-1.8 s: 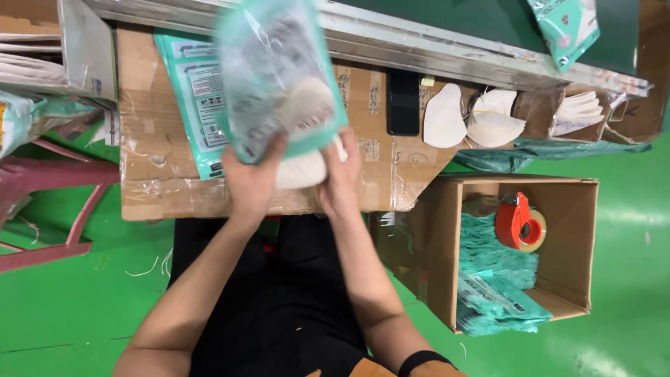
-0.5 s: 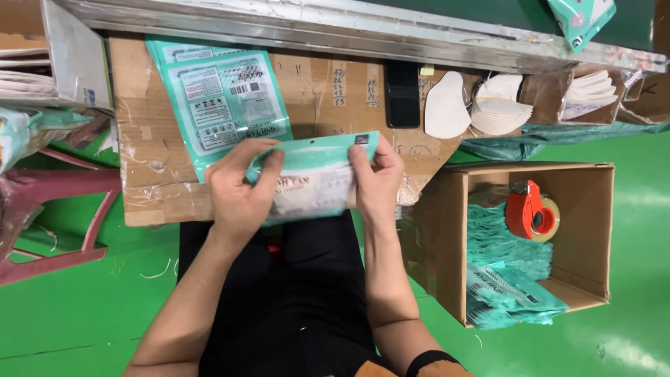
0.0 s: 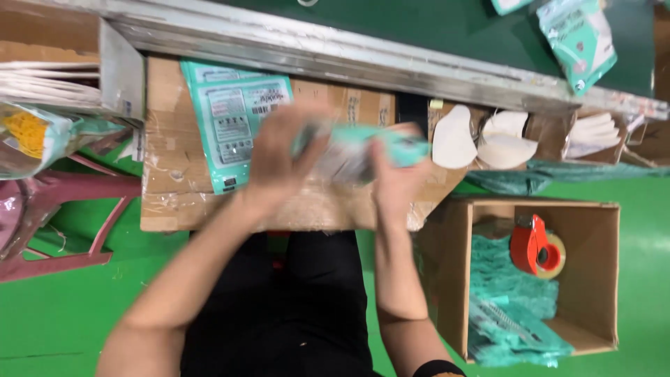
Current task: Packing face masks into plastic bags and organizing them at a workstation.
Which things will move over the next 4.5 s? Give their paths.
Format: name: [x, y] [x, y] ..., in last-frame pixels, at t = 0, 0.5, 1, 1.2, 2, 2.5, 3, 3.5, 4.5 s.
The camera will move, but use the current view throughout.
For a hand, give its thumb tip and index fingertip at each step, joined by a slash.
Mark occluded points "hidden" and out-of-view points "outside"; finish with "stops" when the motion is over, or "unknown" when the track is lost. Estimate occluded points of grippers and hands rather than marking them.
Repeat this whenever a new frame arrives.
teal plastic mask bag: [361, 153] [467, 69] stops
stack of white face masks: hidden hidden [363, 173] [363, 180] [311, 177] [290, 195] [309, 170] [326, 131] hidden
teal plastic mask bag: [241, 128] [241, 128] [241, 128] [241, 128] [241, 126] [250, 124] [269, 127] [302, 126] [315, 194]
right hand: [381, 139]/[393, 134] [375, 108]/[397, 72] [354, 195]/[392, 146] [347, 195]/[391, 152] [334, 169]/[334, 156] [297, 179]/[307, 172] [314, 166]/[324, 152] [335, 175]/[331, 166] [358, 171]/[358, 170]

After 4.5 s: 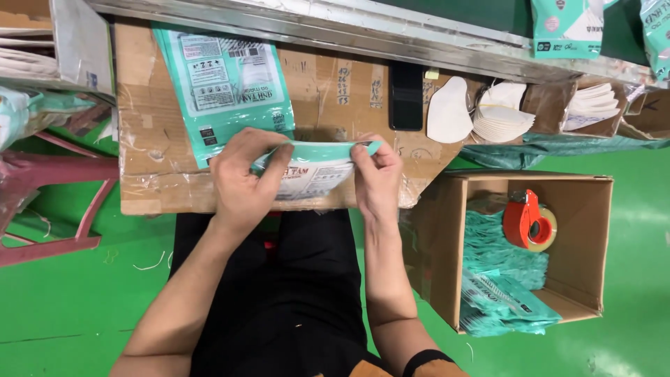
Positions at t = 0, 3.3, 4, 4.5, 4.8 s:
teal plastic mask bag: [312, 170] outside stops
stack of white face masks: hidden hidden hidden outside [439, 92]
left hand: [289, 145]/[286, 142] outside [284, 23]/outside outside [380, 117]/[410, 96]
right hand: [357, 145]/[357, 144] [336, 141]/[336, 140] [344, 136]/[343, 134] [371, 119]/[375, 104] [407, 127]/[416, 98]

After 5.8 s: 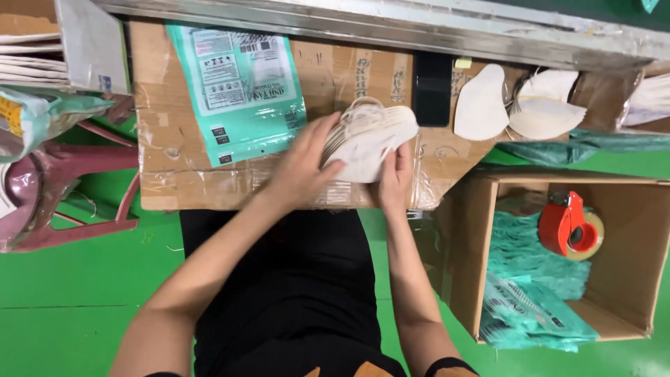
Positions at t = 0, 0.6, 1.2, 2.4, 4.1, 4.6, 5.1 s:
stack of white face masks: [368, 141] [295, 152] [313, 133] hidden hidden hidden hidden
teal plastic mask bag: [241, 92] [244, 86] [291, 69] [257, 162] outside stops
left hand: [337, 156]/[329, 114] [270, 126]/[272, 113] [251, 127]/[237, 106] [215, 175]/[209, 156] unknown
right hand: [384, 151]/[390, 129] [315, 124]/[320, 106] [330, 122]/[339, 120] [362, 165]/[374, 156] [320, 106]/[314, 100] [337, 117]/[334, 112] [330, 129]/[324, 124]

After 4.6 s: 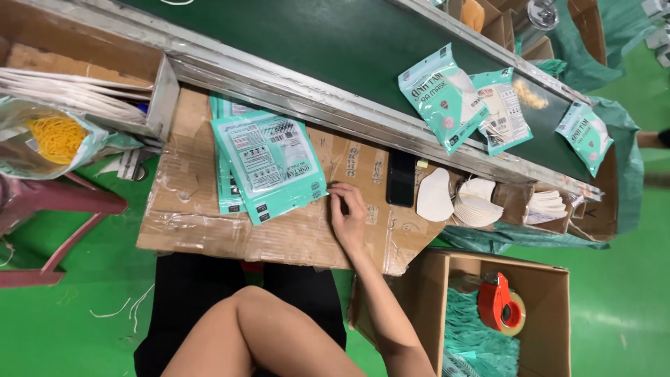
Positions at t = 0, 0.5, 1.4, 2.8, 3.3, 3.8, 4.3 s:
right hand: [334, 195]/[332, 191] [336, 203]/[332, 199] [298, 281]/[306, 269] [345, 268]/[343, 272] [347, 210]/[345, 208] stops

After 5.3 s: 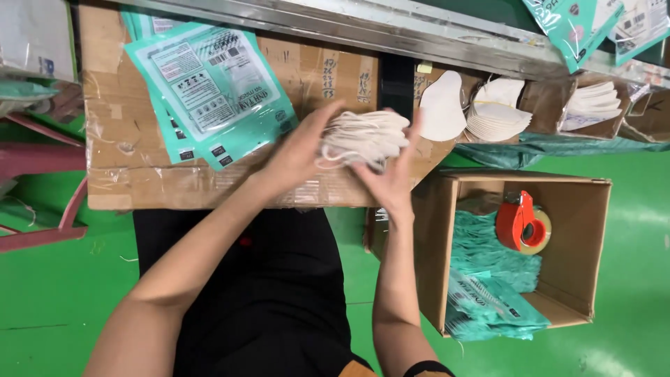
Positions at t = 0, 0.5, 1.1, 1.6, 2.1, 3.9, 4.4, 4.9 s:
stack of white face masks: [363, 138] [358, 149] [300, 132] [327, 142] [289, 154] hidden hidden hidden
teal plastic mask bag: [213, 92] [213, 92] [198, 76] [224, 101] [212, 101] [277, 193] [258, 273] [295, 230]
left hand: [345, 166]/[339, 101] [340, 161]/[333, 110] [239, 146]/[244, 128] [236, 159]/[239, 143] [260, 148]/[261, 138] [214, 240]/[205, 231] [246, 218]/[245, 226] [231, 260]/[232, 249]
right hand: [345, 165]/[401, 113] [369, 166]/[377, 146] [334, 122]/[327, 106] [357, 131]/[345, 119] [307, 136]/[306, 125] [370, 131]/[367, 111] unknown

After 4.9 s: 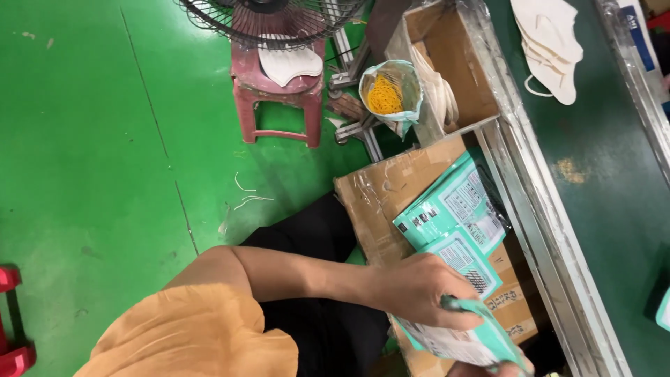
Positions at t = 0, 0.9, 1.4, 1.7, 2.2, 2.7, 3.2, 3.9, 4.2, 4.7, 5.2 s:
teal plastic mask bag: [461, 337] outside outside stops
teal plastic mask bag: [461, 264] [457, 256] [476, 207] [477, 204] [466, 193] [472, 192] [452, 206] [445, 212] [472, 210] stops
stack of empty teal bags: [452, 207] [452, 207] [452, 207] [451, 187] [453, 191] [466, 194] [447, 207] [442, 213] [468, 210] stops
stack of white face masks: hidden hidden hidden hidden hidden hidden [549, 7] [549, 7] [549, 7] [616, 183] [494, 344]
left hand: [473, 317]/[469, 310] [417, 256]/[426, 220] [451, 183]/[458, 163] [447, 169]/[458, 151] [456, 158]/[463, 149] [452, 191]/[451, 150] [444, 178]/[435, 147] [441, 190]/[446, 158] [544, 182]/[586, 141] [637, 218]/[654, 212] [473, 352]/[553, 311]
right hand: outside/[502, 363] outside [465, 299]/[482, 295] [495, 243]/[516, 236] [492, 237]/[506, 231] [493, 218]/[513, 217] [478, 233]/[493, 227] [467, 232]/[489, 223] [510, 267]/[517, 258] [537, 316]/[553, 324] [488, 351]/[532, 357]

